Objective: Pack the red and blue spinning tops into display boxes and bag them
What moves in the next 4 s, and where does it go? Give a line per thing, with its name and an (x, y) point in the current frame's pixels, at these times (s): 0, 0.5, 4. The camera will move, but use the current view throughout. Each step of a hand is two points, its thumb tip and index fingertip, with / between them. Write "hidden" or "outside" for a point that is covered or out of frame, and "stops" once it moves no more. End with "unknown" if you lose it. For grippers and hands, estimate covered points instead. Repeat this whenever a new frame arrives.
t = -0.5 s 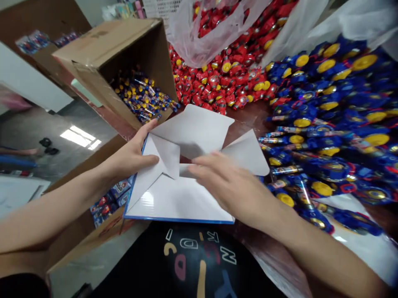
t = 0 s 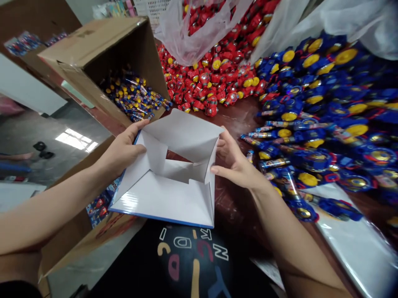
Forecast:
white-lined display box with tall lid: (171, 172) (172, 174) (198, 122)
left hand: (150, 150)/(150, 122) (140, 130)/(137, 130) (164, 130)/(152, 110)
right hand: (210, 172)/(216, 128) (200, 173)/(221, 140) (195, 147)/(196, 148)

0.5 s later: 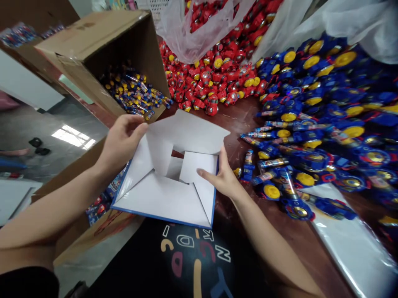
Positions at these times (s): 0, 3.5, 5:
white-lined display box with tall lid: (172, 172) (198, 119) (198, 119)
turquoise cardboard insert: hidden (180, 134) (196, 144)
left hand: (142, 127)/(138, 127) (165, 128)/(153, 107) (168, 122)/(162, 111)
right hand: (200, 172)/(222, 139) (196, 146)/(197, 147) (186, 131)/(185, 127)

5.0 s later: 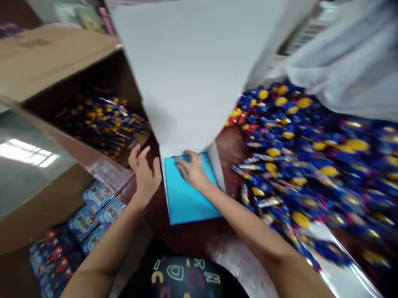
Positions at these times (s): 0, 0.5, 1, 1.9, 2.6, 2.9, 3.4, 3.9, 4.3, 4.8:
red spinning top toy: hidden hidden hidden (173, 206) (197, 190) (203, 201) (186, 196) (192, 184) (186, 156) (175, 153)
blue tube handle with yellow cap: hidden hidden hidden hidden (147, 178) (161, 196) (168, 201) (170, 188) (176, 156) hidden
left hand: (156, 163)/(148, 150) (127, 142)/(118, 133) (124, 138)/(112, 133) (116, 163)/(90, 159) (151, 184)/(151, 175) (161, 200)/(165, 189) (168, 206)/(172, 194) (173, 198)/(170, 178) (174, 187)/(166, 166) (174, 183)/(166, 163)

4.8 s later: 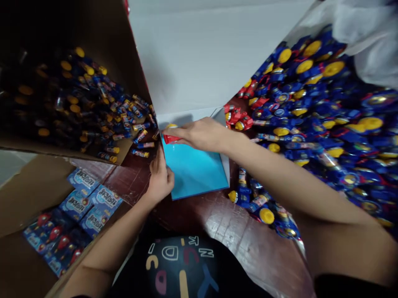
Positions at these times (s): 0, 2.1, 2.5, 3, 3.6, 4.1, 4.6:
red spinning top toy: hidden (340, 226) (207, 207) (201, 201) (201, 156) (176, 152) (179, 150)
blue tube handle with yellow cap: hidden (164, 175) (171, 208) (166, 206) (178, 159) hidden hidden
left hand: (171, 168)/(162, 146) (166, 179)/(169, 169) (176, 216)/(180, 203) (171, 207)/(176, 198) (189, 193)/(157, 154) (155, 152)/(156, 145) (152, 146)/(153, 144)
right hand: (174, 144)/(161, 131) (314, 223)/(326, 212) (194, 218)/(191, 213) (216, 207)/(200, 203) (196, 172)/(193, 148) (177, 164)/(173, 136) (227, 130)/(233, 120)

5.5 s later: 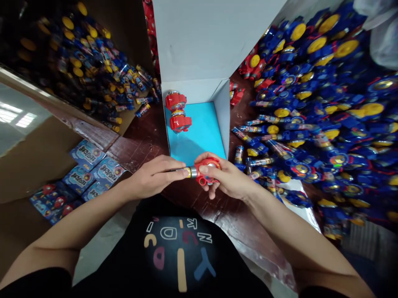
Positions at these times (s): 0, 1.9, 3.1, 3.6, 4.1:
red spinning top toy: (207, 171) (183, 137) stops
red spinning top toy: hidden hidden (206, 179) (205, 168) (188, 164)
blue tube handle with yellow cap: hidden (153, 128) (176, 180) (187, 159) hidden
left hand: (177, 181)/(191, 175) (167, 136)/(154, 121) (181, 183)/(183, 182) (180, 145)/(190, 142) (162, 126)/(166, 113)
right hand: (197, 170)/(196, 164) (235, 83)/(251, 82) (210, 186)/(201, 166) (210, 174)/(201, 159) (191, 164)/(189, 134)

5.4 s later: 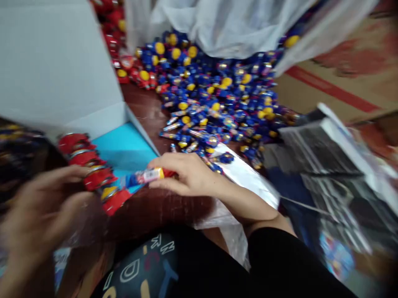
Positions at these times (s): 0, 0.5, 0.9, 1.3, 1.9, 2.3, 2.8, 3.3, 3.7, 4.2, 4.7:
red spinning top toy: hidden (273, 159) (210, 141) (122, 163) (109, 195) (130, 181) (137, 183) (176, 152) (167, 173) (160, 170) (160, 170)
red spinning top toy: hidden hidden hidden hidden hidden hidden hidden hidden hidden (143, 80) (141, 96)
blue tube handle with yellow cap: hidden hidden hidden (41, 174) (88, 210) (93, 202) (113, 197) (148, 166) (156, 173) hidden hidden
blue tube handle with yellow cap: hidden hidden hidden hidden (34, 195) hidden hidden hidden hidden hidden (80, 172)
right hand: (153, 184)/(149, 169) (269, 143)/(273, 149) (214, 126)/(209, 127) (122, 161)/(120, 154) (104, 209)/(101, 196) (136, 219)/(98, 167) (126, 193)/(135, 182) (162, 170)/(162, 150) (169, 177)/(166, 165) (150, 90)/(149, 71) unknown

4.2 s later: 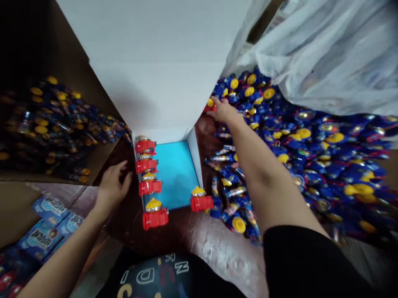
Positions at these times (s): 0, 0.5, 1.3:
red spinning top toy: (211, 105) (210, 122) (203, 222)
blue tube handle with yellow cap: hidden (132, 165) (154, 242)
left hand: (129, 172)/(126, 162) (139, 171)/(135, 162) (162, 220)/(170, 201)

